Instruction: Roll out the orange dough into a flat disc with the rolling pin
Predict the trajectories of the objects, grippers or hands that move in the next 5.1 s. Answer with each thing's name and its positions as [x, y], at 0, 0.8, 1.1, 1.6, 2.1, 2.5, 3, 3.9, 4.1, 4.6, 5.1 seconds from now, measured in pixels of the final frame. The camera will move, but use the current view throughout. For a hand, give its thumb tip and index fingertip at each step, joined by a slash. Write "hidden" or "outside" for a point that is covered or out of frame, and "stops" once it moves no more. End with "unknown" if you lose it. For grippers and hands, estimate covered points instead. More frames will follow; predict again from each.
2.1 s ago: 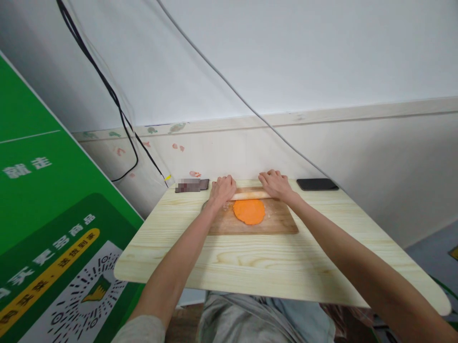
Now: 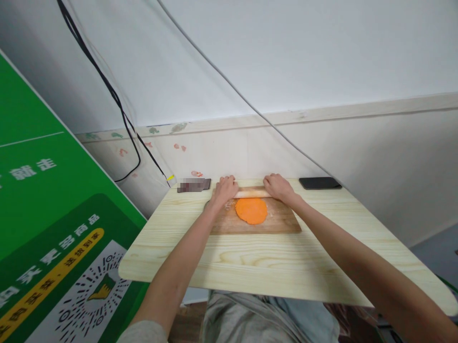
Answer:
wooden rolling pin: [251, 194] [253, 205] [254, 211] [253, 208] [252, 199] [253, 207] [252, 203] [253, 210] stops
left hand: [232, 182]/[234, 182] [239, 199]/[241, 198] [238, 207]/[237, 196] [240, 203]/[237, 193] [238, 189]/[236, 188] [238, 201]/[236, 192] [238, 193]/[236, 190] [235, 203]/[238, 196] [236, 200]/[238, 195] [237, 206]/[239, 198] [238, 204]/[238, 194]
right hand: [266, 179]/[266, 182] [267, 198]/[269, 190] [269, 212]/[272, 195] [267, 206]/[269, 190] [263, 189]/[262, 187] [265, 208]/[265, 191] [263, 200]/[262, 192] [264, 210]/[266, 194] [263, 205]/[264, 190] stops

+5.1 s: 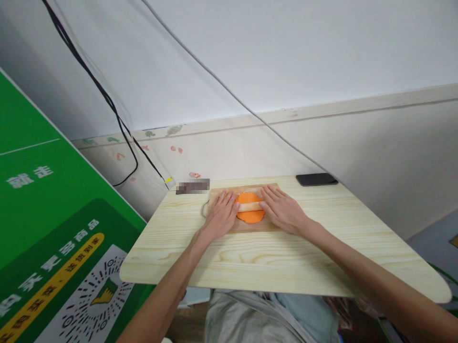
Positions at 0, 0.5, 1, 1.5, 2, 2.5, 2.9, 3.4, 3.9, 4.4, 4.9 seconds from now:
wooden rolling pin: [250, 207] [252, 209] [251, 201] [252, 201] [257, 185] [256, 184] [241, 195] [238, 230] [231, 226] [232, 231] [230, 228]
left hand: [237, 204]/[237, 194] [240, 207]/[237, 196] [239, 195]/[240, 193] [235, 190]/[238, 190] [229, 189]/[230, 186] [238, 216]/[244, 200] [239, 215]/[243, 201] [240, 210]/[240, 210] [240, 214]/[241, 210] [240, 211]/[239, 210] [240, 210]/[236, 209]
right hand: [262, 202]/[259, 189] [263, 204]/[260, 190] [260, 193]/[258, 187] [261, 201]/[257, 196] [267, 191]/[266, 187] [264, 192]/[264, 181] [251, 205]/[248, 190] [252, 222]/[244, 217] [248, 221]/[243, 216] [250, 223]/[243, 219] [248, 220]/[243, 218]

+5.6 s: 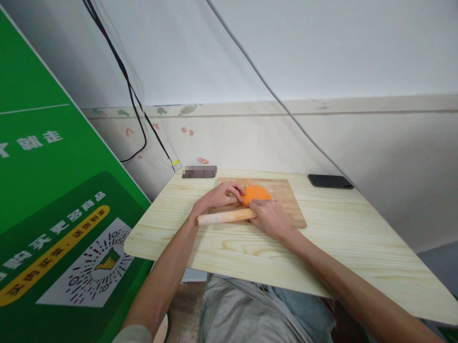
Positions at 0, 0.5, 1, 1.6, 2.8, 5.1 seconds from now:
wooden rolling pin: [233, 215] [254, 195] [259, 185] [261, 186] [258, 195] [260, 201]
left hand: [240, 202]/[243, 204] [240, 202]/[245, 205] [231, 207]/[248, 212] [234, 171]/[237, 172] [243, 188]/[245, 190] unknown
right hand: [251, 213]/[248, 209] [266, 199]/[262, 196] [270, 193]/[270, 193] [269, 192]/[263, 180] [274, 186]/[272, 182] [256, 192]/[253, 182]

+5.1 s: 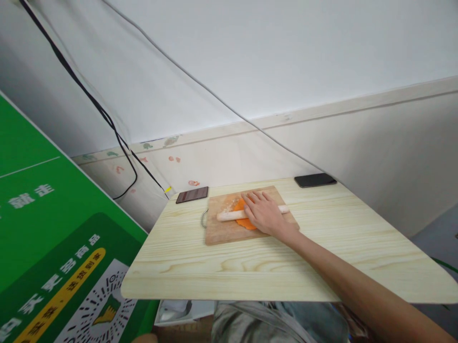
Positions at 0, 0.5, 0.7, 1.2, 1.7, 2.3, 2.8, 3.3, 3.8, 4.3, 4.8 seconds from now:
wooden rolling pin: [253, 212] [253, 213] [253, 213] [253, 213] [252, 209] [252, 212] [253, 220] [253, 212] [252, 210] [253, 221] [253, 222]
right hand: [247, 204]/[243, 194] [247, 205]/[242, 195] [247, 205]/[242, 196] [246, 207]/[243, 196] [265, 195]/[262, 191] [267, 201]/[262, 194] [269, 217]/[263, 204] [265, 201]/[261, 193] [263, 197]/[260, 191] [267, 217]/[262, 206] [267, 220]/[262, 208]

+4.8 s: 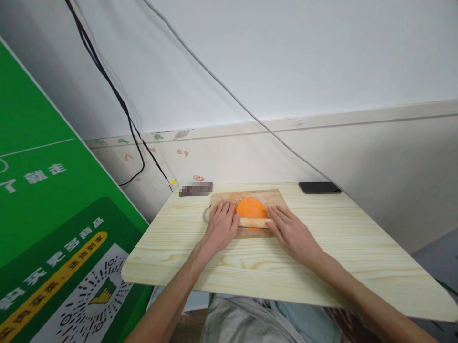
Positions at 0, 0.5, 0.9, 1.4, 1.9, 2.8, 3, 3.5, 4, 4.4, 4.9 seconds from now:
wooden rolling pin: [254, 222] [253, 209] [251, 208] [252, 206] [253, 202] [253, 205] [252, 206] [252, 203] [252, 201] [253, 204] [251, 207]
left hand: [236, 214]/[236, 204] [235, 197]/[232, 188] [235, 193]/[235, 186] [233, 193]/[235, 186] [232, 192]/[235, 188] [232, 193]/[236, 192] [232, 192]/[236, 192] [232, 192]/[235, 194] [232, 191]/[235, 195] [231, 192]/[236, 193] [230, 191]/[236, 191]
right hand: [268, 222]/[264, 210] [262, 196]/[260, 192] [265, 204]/[261, 198] [263, 197]/[260, 191] [262, 190]/[262, 193] [266, 197]/[263, 193] [265, 201]/[262, 197] [263, 195]/[261, 193] [264, 191]/[261, 190] [266, 196]/[262, 192] [264, 204]/[262, 197]

